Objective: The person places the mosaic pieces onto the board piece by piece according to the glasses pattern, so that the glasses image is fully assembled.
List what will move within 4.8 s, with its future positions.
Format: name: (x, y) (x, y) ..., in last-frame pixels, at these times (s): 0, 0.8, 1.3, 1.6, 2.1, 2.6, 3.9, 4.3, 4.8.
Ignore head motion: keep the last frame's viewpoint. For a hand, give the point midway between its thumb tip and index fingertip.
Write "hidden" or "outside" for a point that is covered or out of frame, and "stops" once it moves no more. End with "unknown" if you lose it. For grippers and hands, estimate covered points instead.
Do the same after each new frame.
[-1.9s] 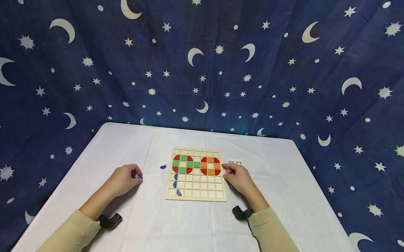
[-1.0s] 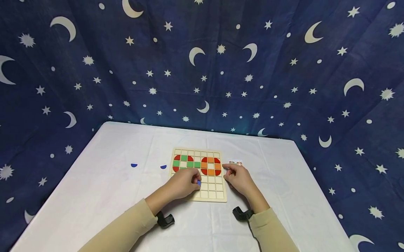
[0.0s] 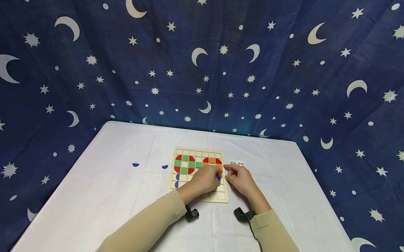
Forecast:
blue semicircle mosaic piece: (165, 167) (165, 167) (165, 167) (165, 167) (165, 167) (165, 167) (165, 168) (166, 169) (180, 172)
left hand: (221, 183) (217, 181) (222, 181) (220, 182) (220, 181) (211, 179) (166, 170) (166, 171) (180, 174)

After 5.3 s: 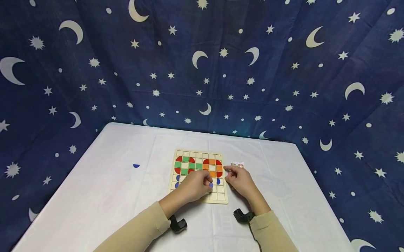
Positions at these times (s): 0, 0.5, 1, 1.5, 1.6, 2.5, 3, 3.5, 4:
blue semicircle mosaic piece: (211, 185) (220, 188) stops
blue semicircle mosaic piece: (136, 166) (136, 166) (136, 166) (136, 166) (136, 166) (136, 166) (136, 166) (138, 167) (170, 175)
left hand: (212, 188) (221, 191) (219, 190) (215, 189) (213, 189) (155, 171) (137, 167) (139, 169) (171, 178)

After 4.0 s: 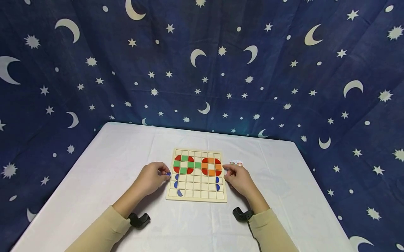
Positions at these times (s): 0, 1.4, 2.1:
blue semicircle mosaic piece: (169, 174) (212, 194) (213, 194)
left hand: (169, 177) (209, 197) unknown

